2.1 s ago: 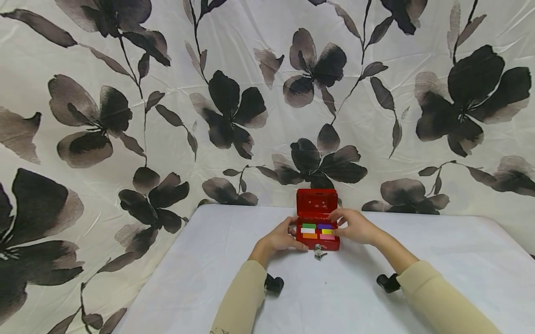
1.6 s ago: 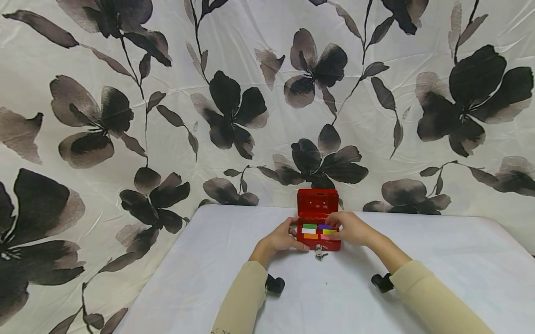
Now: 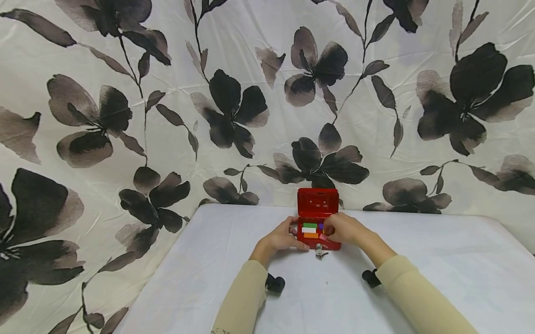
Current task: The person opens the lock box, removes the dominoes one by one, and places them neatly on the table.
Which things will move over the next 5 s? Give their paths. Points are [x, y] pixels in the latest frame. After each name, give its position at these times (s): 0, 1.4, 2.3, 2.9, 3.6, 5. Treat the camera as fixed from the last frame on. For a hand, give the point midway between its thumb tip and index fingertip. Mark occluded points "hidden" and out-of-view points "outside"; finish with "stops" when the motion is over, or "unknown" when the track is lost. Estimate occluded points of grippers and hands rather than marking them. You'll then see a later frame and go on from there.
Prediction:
pink domino: hidden [322, 237] [320, 236] [320, 235] [320, 228] [347, 226]
right hand: [316, 236] [315, 236] [312, 235] [311, 234] [311, 227] [337, 226]

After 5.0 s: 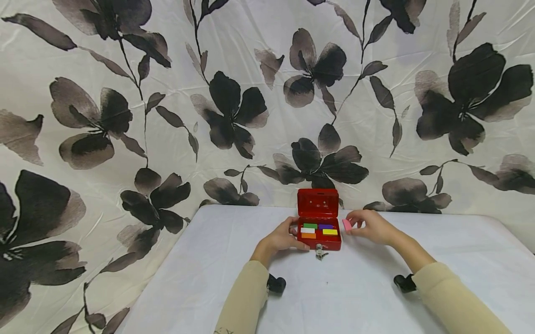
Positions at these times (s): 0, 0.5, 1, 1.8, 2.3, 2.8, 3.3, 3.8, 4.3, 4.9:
right hand: [337, 226] [341, 230] [340, 229] [338, 230] [338, 228] [343, 233] [339, 235] [329, 231] [321, 230] [320, 232]

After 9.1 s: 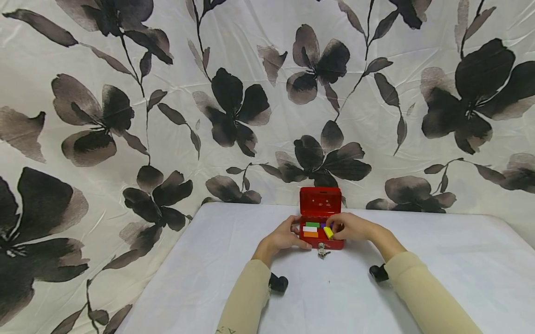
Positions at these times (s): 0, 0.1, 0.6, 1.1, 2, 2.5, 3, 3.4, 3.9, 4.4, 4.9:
yellow domino: [329, 232] [329, 231] [331, 226] [334, 223] [354, 224] [363, 225] [362, 226] stops
right hand: [321, 232] [321, 231] [322, 227] [325, 225] [343, 225] [352, 227] [352, 227] [350, 228] stops

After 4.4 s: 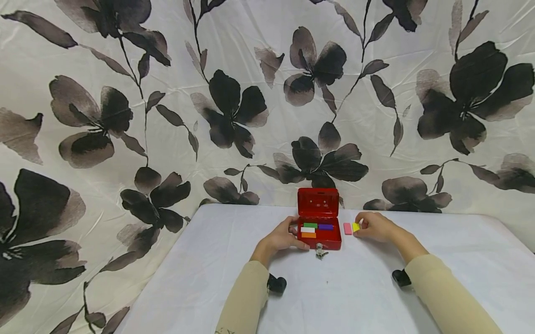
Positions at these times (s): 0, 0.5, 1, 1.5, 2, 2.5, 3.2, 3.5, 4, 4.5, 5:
right hand: [345, 229] [345, 229] [351, 229] [347, 229] [333, 226] [320, 227] [308, 230] [307, 233] [305, 233] [304, 233] [299, 233]

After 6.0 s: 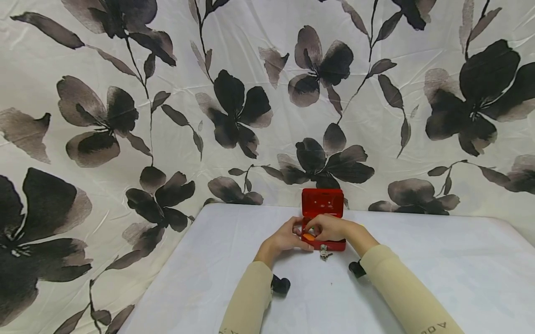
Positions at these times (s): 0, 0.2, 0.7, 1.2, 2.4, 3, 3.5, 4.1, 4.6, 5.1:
orange domino: [308, 237] [309, 237] [309, 235] [312, 231] [334, 226] [346, 227] [360, 228] [369, 227] stops
right hand: [301, 235] [301, 235] [301, 234] [303, 231] [324, 227] [336, 228] [349, 229] [359, 228] stops

